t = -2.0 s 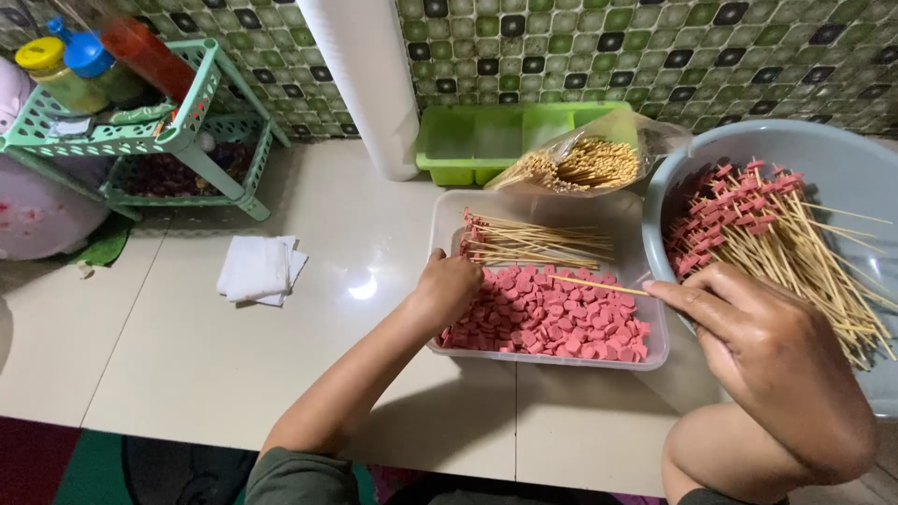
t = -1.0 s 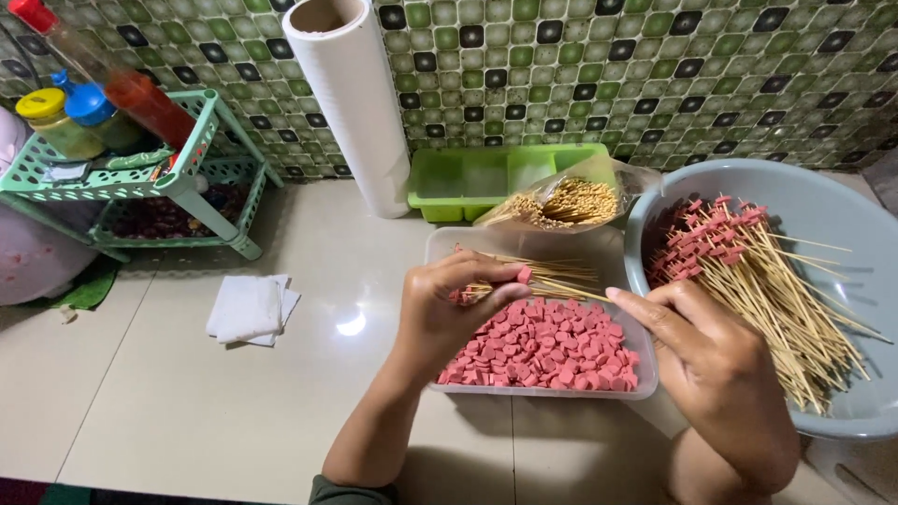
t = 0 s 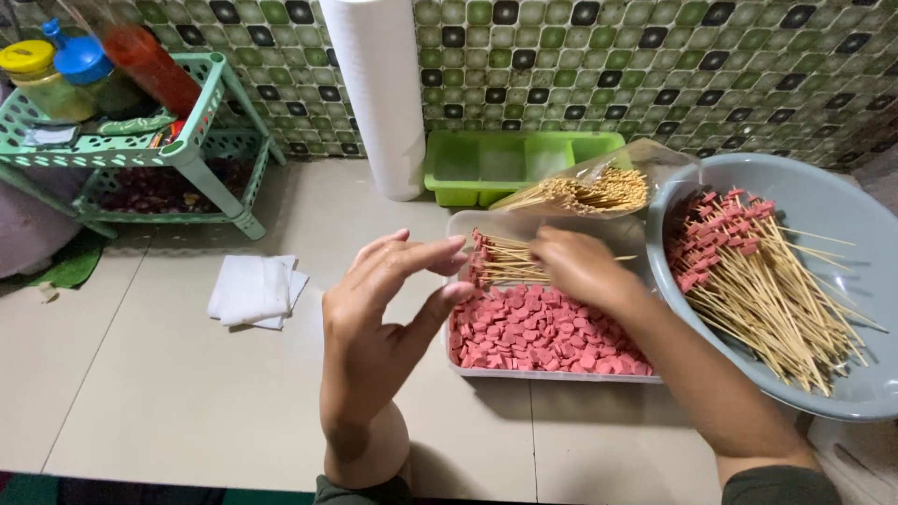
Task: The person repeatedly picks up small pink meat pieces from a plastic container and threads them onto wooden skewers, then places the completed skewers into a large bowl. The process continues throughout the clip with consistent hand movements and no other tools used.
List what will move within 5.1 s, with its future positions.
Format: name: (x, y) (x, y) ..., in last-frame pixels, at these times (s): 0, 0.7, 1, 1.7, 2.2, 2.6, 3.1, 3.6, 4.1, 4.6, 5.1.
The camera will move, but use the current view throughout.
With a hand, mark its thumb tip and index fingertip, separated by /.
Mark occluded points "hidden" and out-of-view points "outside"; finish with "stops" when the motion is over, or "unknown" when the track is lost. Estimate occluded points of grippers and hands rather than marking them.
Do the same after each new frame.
wooden skewer: hidden hidden hidden (745, 305) (632, 296) (661, 288) (663, 296) (669, 281) (664, 282) (652, 282) (531, 249)
left hand: (472, 293)/(459, 252) (489, 296)/(476, 254) (531, 317)/(526, 276) (565, 297)/(572, 224) (570, 303)/(567, 302) (506, 295)/(501, 303) (562, 277)/(559, 275) (586, 258)/(590, 253) (599, 277)/(598, 261) (550, 275)/(536, 236) (452, 274)/(444, 239)
right hand: (558, 258)/(542, 273) (675, 202)/(665, 159) (607, 220)/(599, 204) (873, 286)/(865, 291) (648, 330)/(630, 289) (718, 306)/(683, 286) (716, 318)/(673, 294) (713, 300)/(679, 273) (719, 305)/(674, 272) (692, 300)/(662, 274) (540, 251)/(526, 258)

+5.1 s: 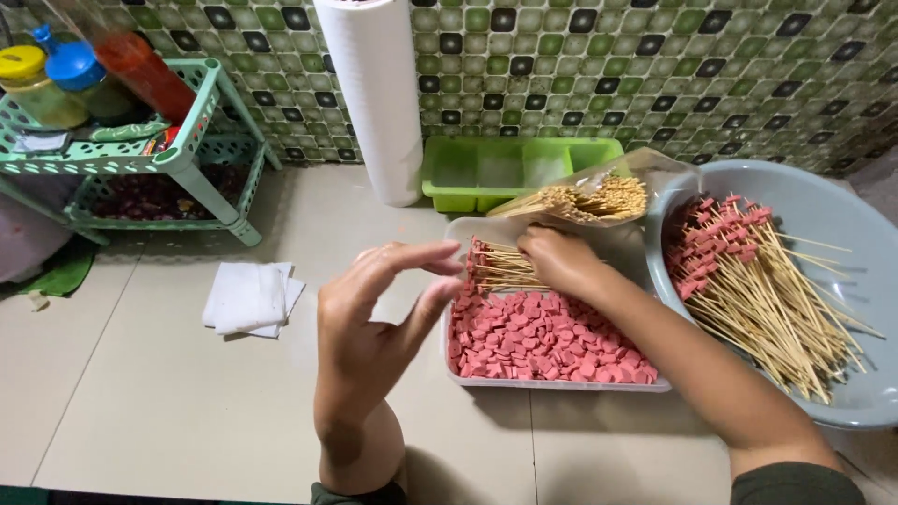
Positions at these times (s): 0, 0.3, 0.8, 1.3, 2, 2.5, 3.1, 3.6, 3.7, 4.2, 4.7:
bunch of meat-tipped skewers: (522, 264) (520, 264) (522, 259) (541, 253) (595, 291) (770, 269) (759, 278) hidden hidden hidden hidden
bunch of meat-tipped skewers: hidden hidden hidden (512, 284) (512, 284) (512, 284) (512, 284) (499, 286) (492, 287) (481, 295) (472, 254)
left hand: (461, 288)/(453, 252) (431, 294)/(420, 259) (446, 295)/(431, 254) (482, 213)/(464, 175) (586, 305)/(573, 262) (486, 270)/(462, 200) (490, 273)/(461, 198) (472, 286)/(435, 203) (466, 285)/(422, 200) (451, 284)/(403, 197) (467, 237)/(447, 176)
right hand: (542, 257)/(528, 265) (521, 263)/(529, 263) (528, 263)/(520, 266) (533, 258)/(526, 257) (602, 305)/(576, 299) (748, 273)/(781, 282) (742, 295)/(761, 264) (547, 286)/(525, 261) (528, 293)/(513, 257) (512, 278)/(507, 293) (550, 253)/(543, 248)

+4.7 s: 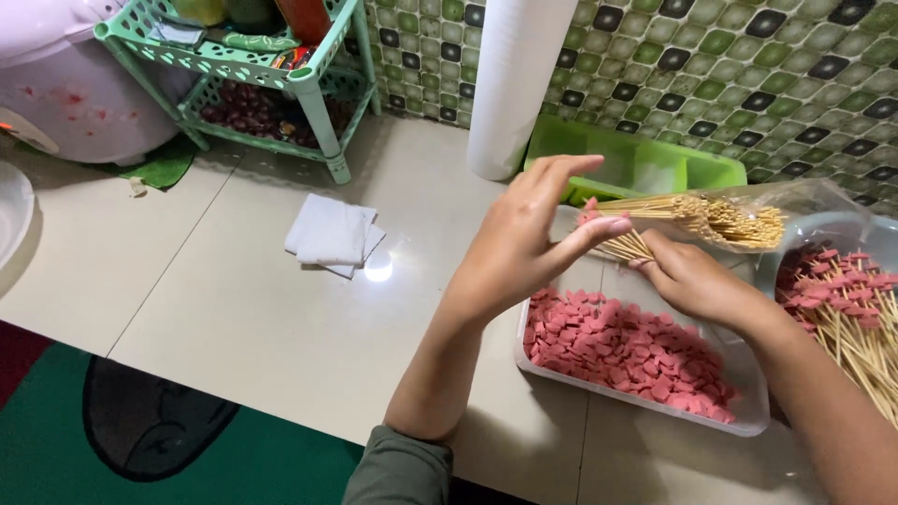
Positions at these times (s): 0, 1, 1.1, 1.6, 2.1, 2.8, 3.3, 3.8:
bunch of meat-tipped skewers: (634, 248) (705, 312) (723, 318) (725, 339) (876, 373) (881, 391) outside outside
left hand: (621, 229)/(602, 159) (619, 258)/(615, 246) (623, 271)/(617, 257) (609, 303)/(601, 312) (656, 317)/(640, 307) (665, 323)/(653, 328) (829, 335)/(821, 334) (883, 345)/outside
right hand: (642, 264)/(634, 257) (641, 301)/(645, 298) (649, 303)/(654, 301) (677, 318)/(674, 332) (756, 269)/(741, 239) (727, 286)/(700, 269) (885, 384)/(872, 378) outside

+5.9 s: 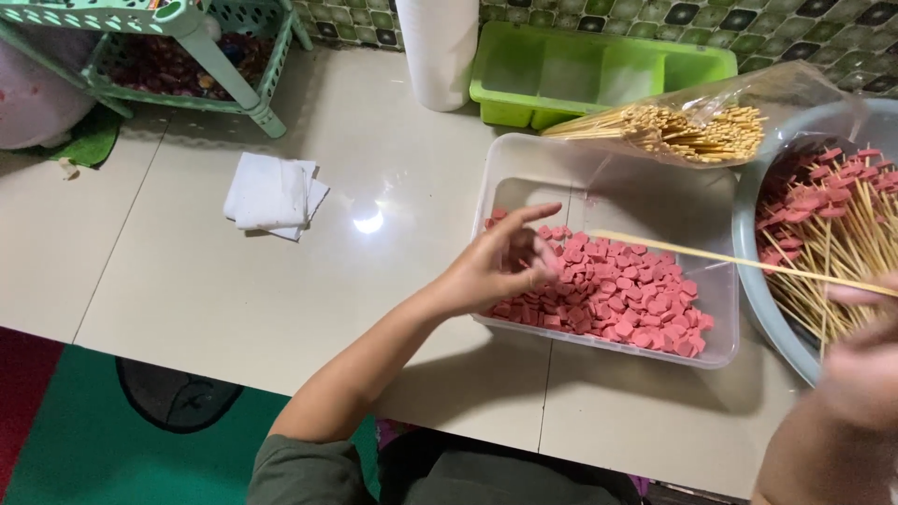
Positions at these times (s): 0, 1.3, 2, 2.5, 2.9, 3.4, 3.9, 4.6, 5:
wooden skewer: (744, 262) (620, 300) (626, 301) outside hidden hidden hidden hidden hidden
wooden skewer: hidden hidden hidden hidden hidden hidden (830, 219) (678, 274) (675, 276)
left hand: (549, 274)/(560, 207) (528, 262)/(524, 220) (547, 280)/(547, 254) (543, 285)/(551, 281) (547, 308)/(551, 299) (538, 291)/(547, 300) (520, 278)/(552, 276) (523, 252)/(528, 232) (532, 262)/(530, 231)
right hand: (890, 295)/(840, 296) (676, 326)/(636, 302) (664, 325)/(627, 302) outside (891, 273)/(894, 260) (659, 152)/(667, 124) outside (791, 290)/(791, 290) (793, 292)/(789, 293)

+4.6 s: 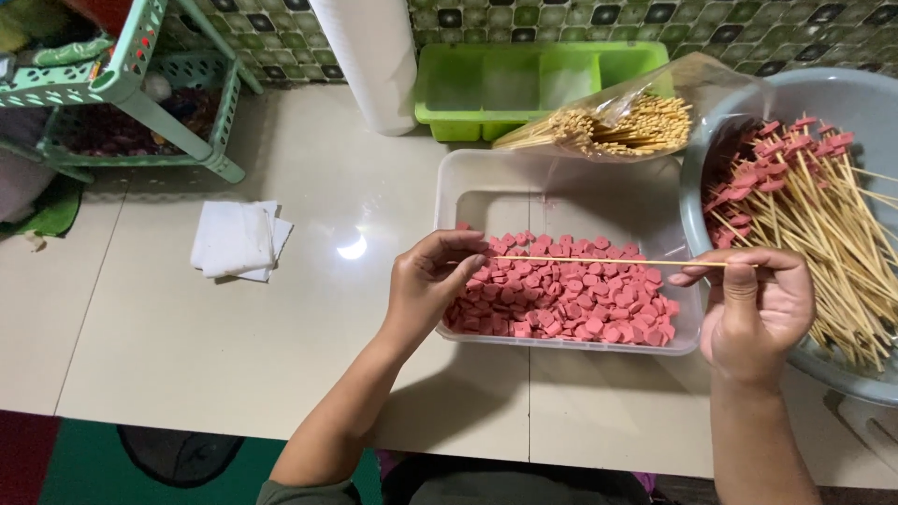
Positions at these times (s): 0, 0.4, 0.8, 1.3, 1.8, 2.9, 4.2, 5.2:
wooden skewer: (624, 261) (622, 264) (617, 269) (601, 263) (586, 257) (570, 232) stops
wooden skewer: hidden hidden hidden hidden hidden hidden (765, 270) (669, 261)
left hand: (479, 260)/(481, 240) (487, 268)/(481, 238) (483, 262)/(475, 234) (460, 253)/(447, 209) (455, 243)/(433, 196) (463, 247)/(473, 214) (585, 266)/(583, 258) (520, 250)/(525, 251)
right hand: (737, 260)/(738, 261) (738, 262)/(737, 264) (704, 280)/(713, 278) (687, 284)/(698, 279) (635, 281)/(621, 263) (613, 155)/(617, 145) outside/(883, 203) (703, 306)/(658, 253)

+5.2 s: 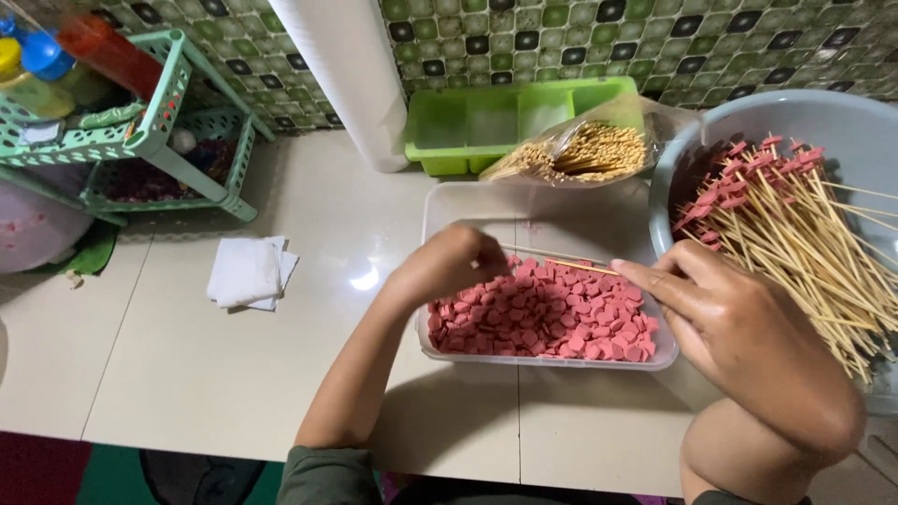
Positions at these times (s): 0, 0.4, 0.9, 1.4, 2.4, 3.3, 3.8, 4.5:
wooden skewer: (612, 271) (587, 247) (579, 252) (567, 250) (518, 226) stops
pink meat piece: hidden (509, 224) (505, 234) (505, 250) hidden hidden hidden (450, 229)
wooden skewer: hidden hidden hidden hidden hidden hidden (680, 240) (611, 302)
left hand: (501, 270)/(507, 270) (507, 240)/(520, 204) (512, 253)/(513, 223) (472, 253)/(454, 196) (420, 272)/(401, 224) (461, 276)/(450, 229) (487, 274)/(482, 220) (519, 295)/(517, 296)
right hand: (665, 316)/(615, 265) (637, 276)/(594, 231) (633, 283)/(587, 241) (580, 256)/(571, 252) (532, 222)/(525, 218) (587, 179)/(589, 170) (835, 286)/(811, 286) (680, 335)/(616, 290)

